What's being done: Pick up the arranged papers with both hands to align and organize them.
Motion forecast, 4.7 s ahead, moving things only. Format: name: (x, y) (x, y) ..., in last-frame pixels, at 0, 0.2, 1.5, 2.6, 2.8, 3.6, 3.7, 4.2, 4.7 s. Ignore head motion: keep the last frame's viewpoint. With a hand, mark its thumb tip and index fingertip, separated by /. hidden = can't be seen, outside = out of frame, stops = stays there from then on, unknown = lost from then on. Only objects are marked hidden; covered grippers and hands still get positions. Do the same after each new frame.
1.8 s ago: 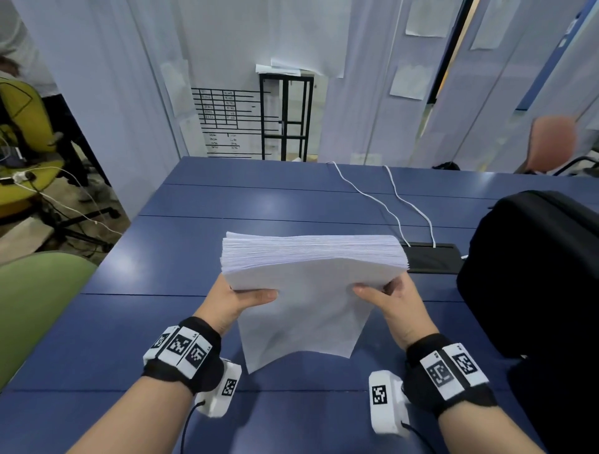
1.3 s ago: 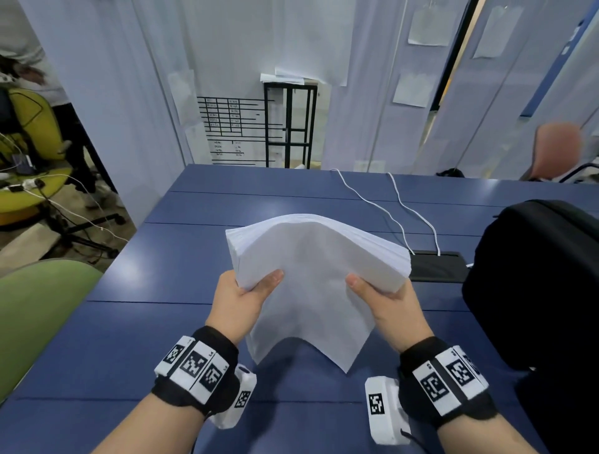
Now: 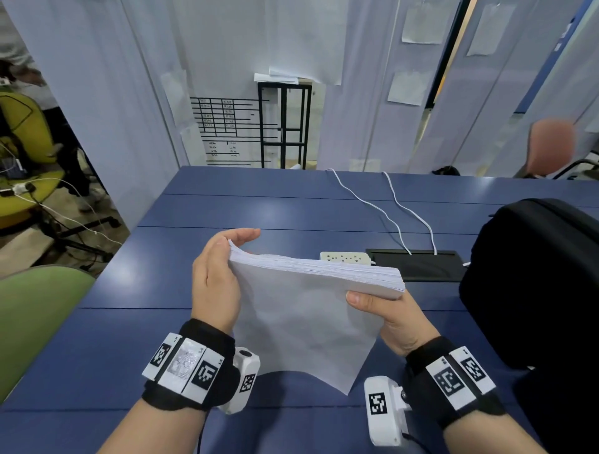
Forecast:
stack of white papers: (307, 316) (307, 314) (315, 308) (316, 306) (316, 313) (313, 311) (314, 310) (311, 310) (311, 319)
left hand: (219, 242)/(255, 236) (239, 238)/(259, 237) (289, 310)/(264, 266) (284, 318)/(280, 300) (286, 320)/(281, 292) (287, 327)/(282, 288) (283, 325)/(280, 287) (283, 323)/(277, 286) (275, 315)/(248, 276)
right hand: (349, 302)/(336, 269) (348, 297)/(337, 264) (356, 305)/(379, 260) (343, 331)/(347, 313) (346, 330)/(351, 305) (359, 330)/(370, 294) (367, 326)/(380, 287) (360, 324)/(366, 286) (347, 331)/(348, 300)

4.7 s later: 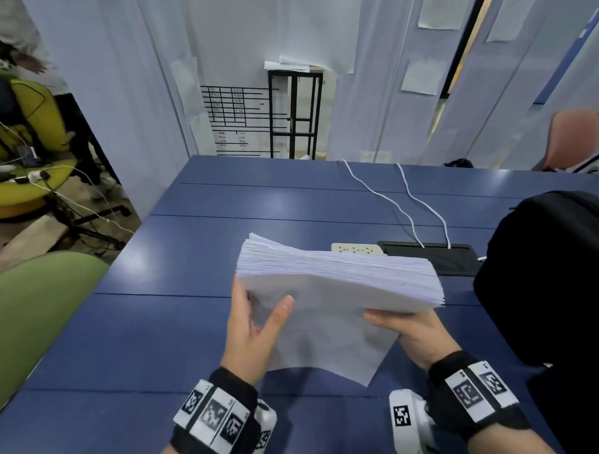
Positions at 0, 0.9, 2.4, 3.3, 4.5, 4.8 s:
stack of white papers: (328, 309) (329, 303) (329, 288) (331, 283) (324, 300) (321, 325)
left hand: (292, 304)/(263, 265) (274, 275)/(246, 249) (285, 240)/(287, 221) (303, 295)/(298, 266) (295, 304)/(292, 288) (297, 325)/(292, 311)
right hand: (364, 322)/(365, 291) (369, 320)/(361, 276) (362, 274)/(359, 272) (352, 297)/(360, 287) (352, 306)/(355, 290) (344, 326)/(350, 314)

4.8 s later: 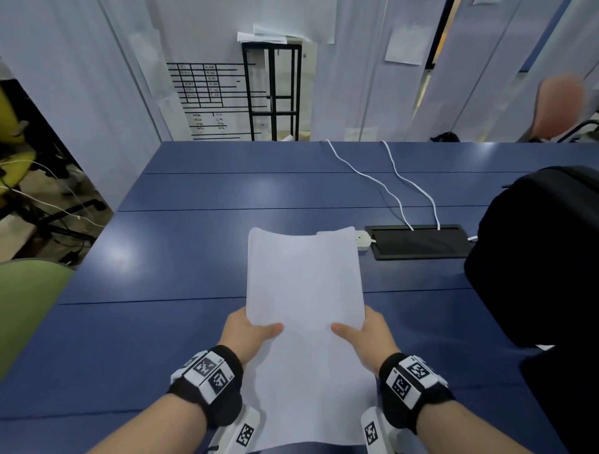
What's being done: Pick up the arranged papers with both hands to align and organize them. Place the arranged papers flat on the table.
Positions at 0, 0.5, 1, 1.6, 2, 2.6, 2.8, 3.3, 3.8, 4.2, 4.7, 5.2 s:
stack of white papers: (306, 328) (306, 338) stops
left hand: (281, 327)/(275, 312) (283, 335)/(271, 328) (279, 335)/(249, 319) (288, 336)/(298, 300) (314, 376)/(299, 302) (266, 327)/(259, 320) (254, 329)/(251, 317) (253, 329)/(253, 320) (256, 324)/(255, 320) (256, 320)/(259, 318) (252, 335)/(261, 330) (253, 337)/(265, 334)
right hand: (332, 324)/(338, 310) (330, 332)/(341, 322) (326, 334)/(356, 319) (331, 331)/(322, 301) (304, 359)/(322, 307) (357, 324)/(366, 303) (361, 325)/(361, 320) (361, 326)/(357, 310) (359, 326)/(354, 308) (360, 323)/(356, 309) (364, 340)/(358, 319) (369, 350)/(363, 317)

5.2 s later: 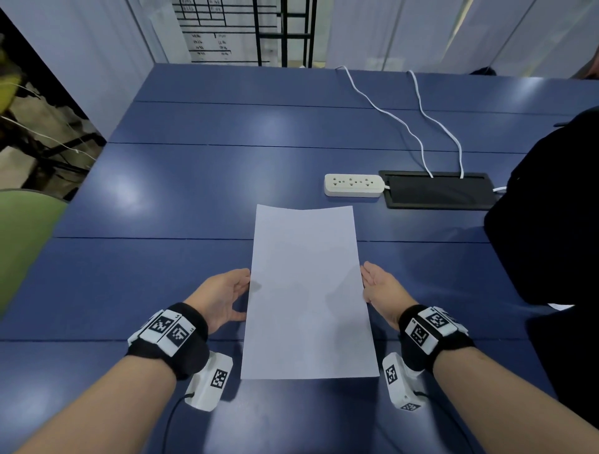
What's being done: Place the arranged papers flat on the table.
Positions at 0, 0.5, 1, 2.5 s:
left hand: (251, 280)/(263, 277) (252, 279)/(254, 272) (310, 332)/(291, 252) (282, 334)/(267, 281)
right hand: (371, 298)/(368, 266) (374, 299)/(366, 274) (307, 305)/(327, 256) (341, 329)/(363, 273)

